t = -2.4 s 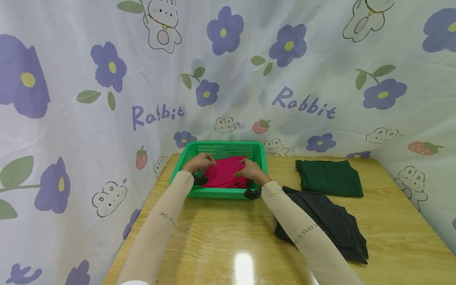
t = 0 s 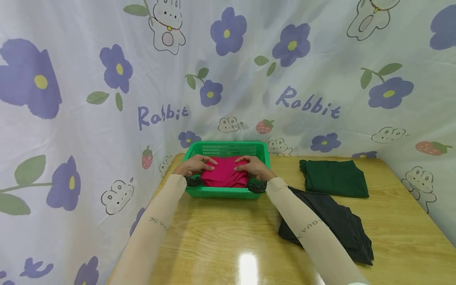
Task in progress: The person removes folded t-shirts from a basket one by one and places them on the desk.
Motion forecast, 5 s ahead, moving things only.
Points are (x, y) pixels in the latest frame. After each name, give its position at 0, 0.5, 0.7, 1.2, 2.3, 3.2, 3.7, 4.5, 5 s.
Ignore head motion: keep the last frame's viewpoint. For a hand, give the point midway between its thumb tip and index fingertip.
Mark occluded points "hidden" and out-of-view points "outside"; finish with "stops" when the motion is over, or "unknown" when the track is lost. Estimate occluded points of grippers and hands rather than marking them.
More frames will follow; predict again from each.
folded bright pink t-shirt: (225, 172) (226, 168) (227, 169) (234, 168) (254, 165) (282, 171) (300, 177) (323, 184) (339, 189)
left hand: (208, 167) (205, 164) (206, 163) (212, 164) (229, 159) (257, 166) (275, 171) (298, 181) (313, 187)
right hand: (227, 166) (231, 162) (233, 162) (240, 163) (262, 160) (290, 166) (309, 171) (331, 178) (346, 183)

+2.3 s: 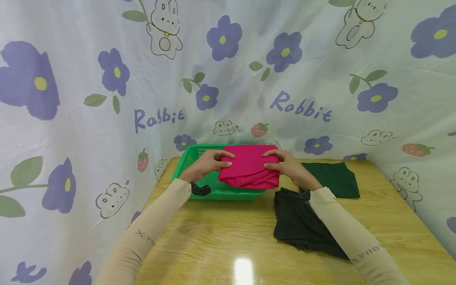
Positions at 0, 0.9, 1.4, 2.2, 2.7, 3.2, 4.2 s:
folded bright pink t-shirt: (249, 166) (276, 172) (293, 177) (315, 184) (331, 189) (349, 198) (381, 213)
left hand: (225, 161) (252, 167) (270, 173) (292, 182) (306, 187) (326, 196) (361, 215)
right hand: (257, 161) (284, 168) (302, 172) (323, 179) (337, 183) (355, 190) (386, 203)

